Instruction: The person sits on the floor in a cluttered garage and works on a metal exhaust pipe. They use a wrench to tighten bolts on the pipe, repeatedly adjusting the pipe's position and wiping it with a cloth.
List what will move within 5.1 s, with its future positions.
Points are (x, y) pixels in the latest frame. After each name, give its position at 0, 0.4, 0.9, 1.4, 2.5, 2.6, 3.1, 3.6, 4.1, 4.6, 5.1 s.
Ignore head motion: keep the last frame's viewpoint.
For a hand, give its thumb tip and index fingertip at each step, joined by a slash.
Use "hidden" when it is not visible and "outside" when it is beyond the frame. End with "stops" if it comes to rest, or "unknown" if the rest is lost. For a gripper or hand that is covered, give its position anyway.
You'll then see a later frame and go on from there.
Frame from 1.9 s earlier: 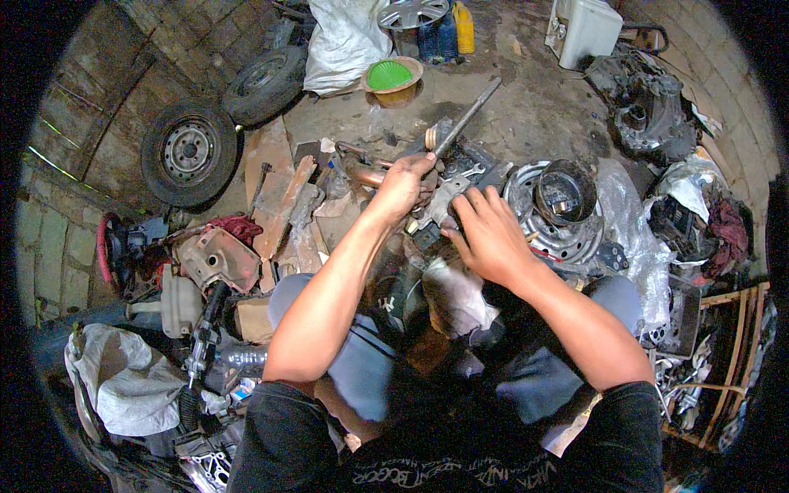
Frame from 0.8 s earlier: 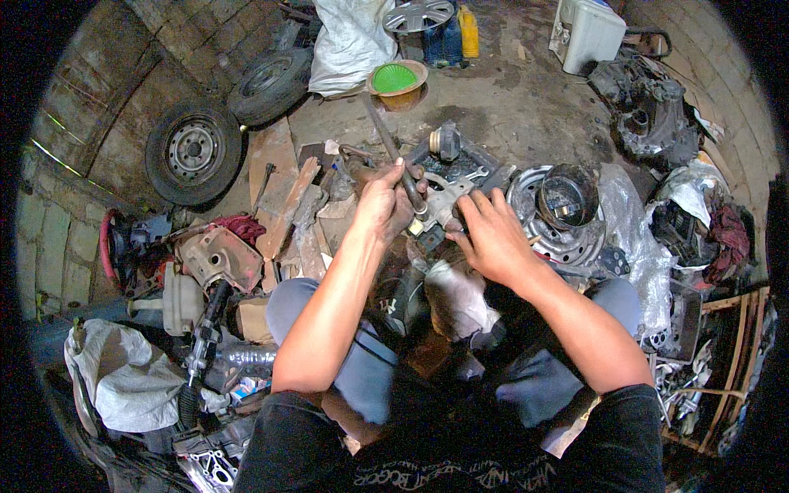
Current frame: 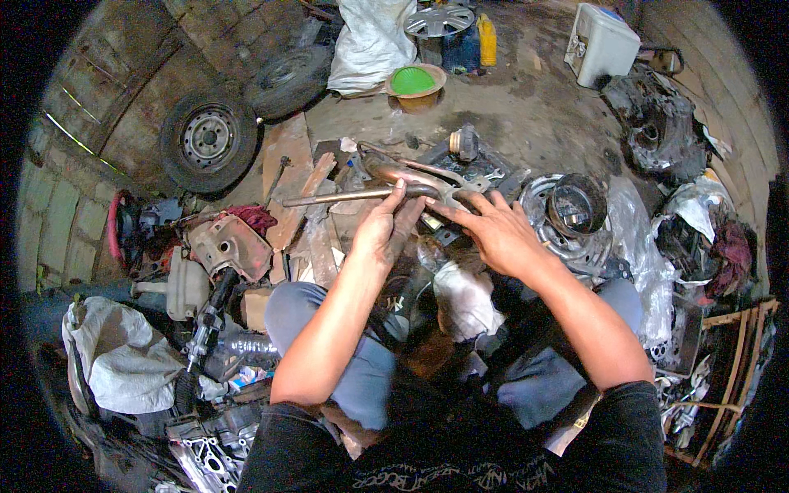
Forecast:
long L-shaped socket wrench: (355, 195) (353, 208) (350, 233) (397, 285) (467, 298) (475, 302) (492, 296) (518, 241) (490, 178) (454, 134) (479, 106)
left hand: (401, 182)/(412, 184) (370, 188)/(393, 178) (275, 279)/(280, 250) (367, 365)/(358, 341) (487, 375)/(492, 356) (491, 375)/(502, 357) (427, 241)/(410, 223) (436, 212)/(439, 212) stops
right hand: (482, 234)/(440, 205) (482, 234)/(441, 199) (477, 229)/(447, 194) (476, 227)/(466, 184) (448, 231)/(452, 196) (450, 232)/(452, 198) (457, 229)/(453, 195) (488, 226)/(460, 192) (503, 186)/(473, 177) (478, 164)/(455, 172) (511, 130)/(489, 128)

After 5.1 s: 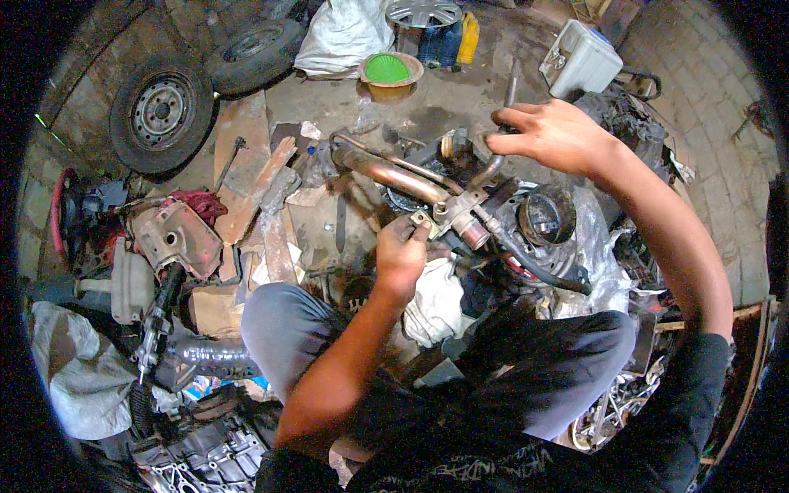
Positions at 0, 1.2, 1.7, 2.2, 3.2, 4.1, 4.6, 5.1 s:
metal exhaust pipe with bracket and rubber hose: (456, 208) (453, 211) (444, 205) (451, 208) (451, 212) (419, 205) (419, 201) (428, 206)
long L-shaped socket wrench: (508, 117) (451, 306) (454, 313) (459, 328) (444, 314) (582, 313) (562, 327) hidden
left hand: (425, 219)/(430, 219) (417, 214)/(410, 206) (421, 217)/(417, 208) (422, 216)/(414, 210) (412, 217)/(392, 204) (378, 202)/(371, 196) (377, 203)/(370, 193) (381, 209)/(375, 203)
right hand: (525, 145)/(504, 139) (445, 306)/(446, 295) (447, 247)/(451, 223) (488, 191)/(499, 177) (445, 323)/(451, 318) (570, 319)/(572, 321) (526, 304)/(531, 297) (588, 275)/(599, 270)

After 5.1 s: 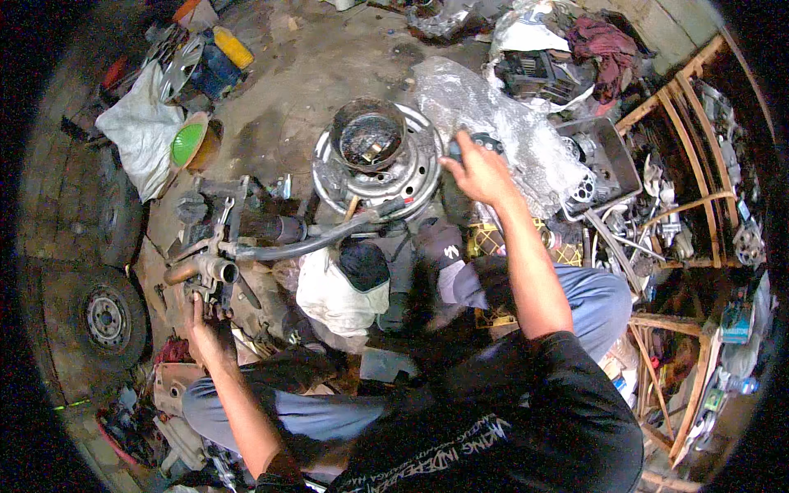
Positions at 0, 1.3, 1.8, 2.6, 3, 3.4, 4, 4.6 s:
metal exhaust pipe with bracket and rubber hose: (211, 267) (231, 252) (223, 260) (226, 252) (238, 250) (220, 260) (202, 277) (206, 277)
small open-end wrench: (224, 218) (224, 218) (234, 211) (216, 257) (230, 287) (233, 295) (226, 270) (224, 267)
left hand: (196, 295)/(198, 288) (217, 283)/(218, 278) (215, 287)/(211, 281) (219, 283)/(216, 277) (230, 281)/(230, 276) (229, 285)/(233, 288) (224, 290)/(227, 283) (229, 299)/(234, 290)
right hand: (448, 160)/(463, 141) (241, 168)/(241, 151) (249, 197)/(241, 188) (230, 235)/(240, 235) (238, 281)/(254, 298) (251, 285)/(264, 303) (247, 260)/(261, 276) (243, 271)/(251, 273)

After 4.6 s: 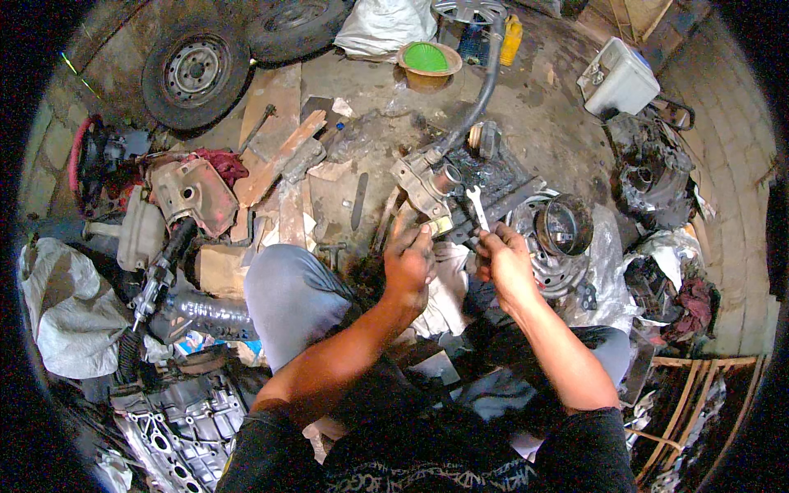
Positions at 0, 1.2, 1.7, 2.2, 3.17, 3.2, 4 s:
metal exhaust pipe with bracket and rubber hose: (423, 187) (442, 230) (471, 230) (366, 165) (331, 197) (332, 198) (150, 132)
small open-end wrench: (481, 214) (498, 227) (548, 211) (582, 145) (417, 208) (416, 208) (521, 156)
left hand: (429, 228)/(430, 223) (428, 224)/(412, 229) (447, 219)/(472, 221) (338, 157)/(377, 145) (299, 186)/(334, 180) (302, 184)/(335, 179) (103, 143)/(160, 115)
right hand: (481, 231)/(475, 236) (477, 251)/(473, 260) (524, 240)/(512, 251) (557, 161)/(541, 171) (396, 227)/(392, 219) (396, 224)/(392, 219) (504, 151)/(506, 174)

